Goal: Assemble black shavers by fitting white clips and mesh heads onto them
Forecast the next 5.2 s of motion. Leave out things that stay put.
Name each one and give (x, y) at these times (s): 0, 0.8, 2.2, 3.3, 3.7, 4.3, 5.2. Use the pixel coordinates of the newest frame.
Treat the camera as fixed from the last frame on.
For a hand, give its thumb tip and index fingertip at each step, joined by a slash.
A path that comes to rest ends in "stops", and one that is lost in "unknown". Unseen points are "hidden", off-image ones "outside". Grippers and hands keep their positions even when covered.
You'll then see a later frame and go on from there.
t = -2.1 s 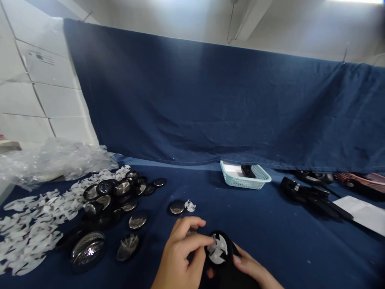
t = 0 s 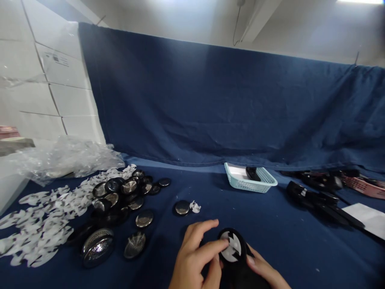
black shaver body: (239, 271) (240, 270) (240, 267) (243, 259) stops
round metal mesh head: hidden hidden (198, 240) (222, 248) stops
left hand: (211, 252)/(230, 243) (211, 257)/(229, 255) (200, 248)/(202, 219) (228, 267)/(226, 229) (228, 251)/(227, 236) (226, 245)/(225, 230) (234, 258)/(233, 236)

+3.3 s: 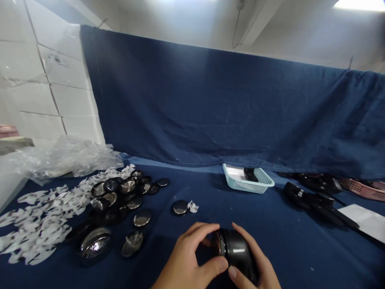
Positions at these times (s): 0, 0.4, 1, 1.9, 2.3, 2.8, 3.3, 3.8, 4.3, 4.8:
round metal mesh head: (218, 246) (217, 248) (216, 247) (219, 247) (227, 253) (217, 247) stops
left hand: (223, 264)/(222, 227) (223, 248)/(222, 234) (221, 243)/(221, 229) (228, 255)/(228, 235) (216, 276)/(228, 235) (222, 260)/(222, 231) (219, 254)/(218, 232) (226, 272)/(217, 227) (223, 260)/(216, 227) (229, 273)/(216, 224)
right hand: (229, 269)/(232, 227) (235, 271)/(237, 241) (230, 268)/(236, 232) (236, 266)/(238, 239) (234, 271)/(238, 229) (231, 270)/(235, 230) (233, 268)/(232, 229) (230, 268)/(229, 229) stops

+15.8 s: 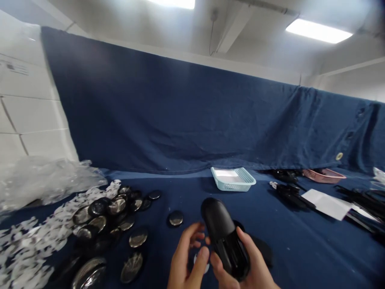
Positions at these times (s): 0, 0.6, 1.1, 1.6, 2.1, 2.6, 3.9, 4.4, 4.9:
black shaver body: (224, 238) (200, 246) (203, 253) (211, 262) (219, 267) (221, 268) (211, 244) (205, 246) (209, 253)
round metal mesh head: hidden hidden (183, 244) (192, 249) (203, 242) (204, 242) (188, 227) (192, 227) (196, 226)
left hand: (202, 245)/(196, 223) (191, 229)/(189, 224) (199, 234)/(192, 233) (205, 247)/(195, 230) (214, 260)/(198, 225) (211, 260)/(200, 225) (201, 235)/(189, 208) (197, 245)/(191, 214) (196, 240)/(194, 215)
right hand: (234, 229)/(217, 254) (211, 232)/(199, 258) unknown

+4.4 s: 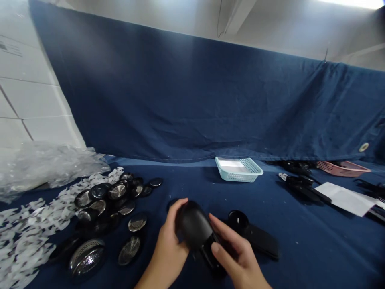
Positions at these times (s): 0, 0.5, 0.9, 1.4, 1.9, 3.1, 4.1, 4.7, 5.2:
black shaver body: (202, 235) (205, 243) (194, 230) (193, 234) (191, 237) (207, 227) (209, 237) (216, 264) (216, 270)
round metal mesh head: (188, 214) (192, 214) (177, 206) (174, 206) (180, 201) (196, 207) (205, 212) hidden hidden
left hand: (194, 233)/(189, 201) (191, 228)/(191, 202) (179, 219)/(177, 195) (173, 225)/(175, 190) (171, 209)/(181, 201) (187, 212)/(207, 218) (192, 214)/(211, 223) (203, 221)/(199, 252) (206, 226)/(203, 256)
right hand: (214, 244)/(211, 218) (209, 255)/(214, 223) (215, 247)/(217, 218) (219, 253)/(218, 233) (210, 270)/(213, 256) (232, 241)/(231, 228) (226, 258)/(225, 242) outside/(229, 249) unknown

